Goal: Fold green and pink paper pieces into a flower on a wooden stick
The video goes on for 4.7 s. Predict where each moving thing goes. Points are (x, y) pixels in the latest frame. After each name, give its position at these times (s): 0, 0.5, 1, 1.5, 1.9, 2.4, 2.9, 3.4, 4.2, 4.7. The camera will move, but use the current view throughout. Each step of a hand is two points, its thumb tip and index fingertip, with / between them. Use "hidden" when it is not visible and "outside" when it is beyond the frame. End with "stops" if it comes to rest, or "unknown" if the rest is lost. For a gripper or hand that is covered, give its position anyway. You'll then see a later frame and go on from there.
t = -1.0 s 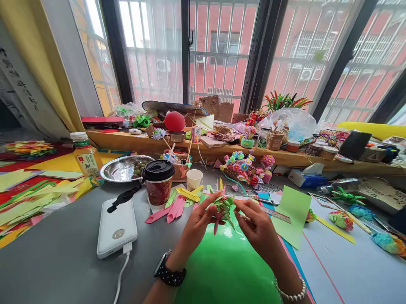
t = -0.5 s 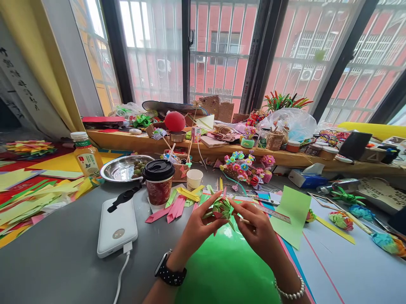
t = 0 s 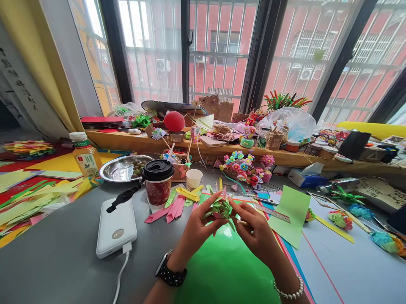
green and pink paper flower: (221, 209) (221, 209) (222, 212) (220, 204) (209, 202) (216, 209) (220, 212) (220, 215) (225, 211) (225, 210)
thin wooden stick: hidden hidden (241, 207) (242, 214) (236, 205) (253, 207) (252, 222) (252, 228) (253, 221) (252, 221)
left hand: (227, 219)/(220, 191) (227, 219)/(219, 191) (227, 226)/(224, 195) (226, 213)/(208, 185) (218, 207)/(212, 191) (225, 217)/(220, 197) (230, 222)/(222, 204) (230, 228)/(222, 207) (225, 218)/(225, 216) (225, 217)/(224, 216)
right hand: (236, 221)/(226, 199) (236, 224)/(224, 201) (241, 210)/(237, 206) (236, 211)/(238, 215) (236, 212)/(228, 207) (248, 207)/(239, 197) (232, 219)/(228, 218) (229, 226)/(228, 225) (231, 219)/(227, 221) (230, 216)/(228, 221)

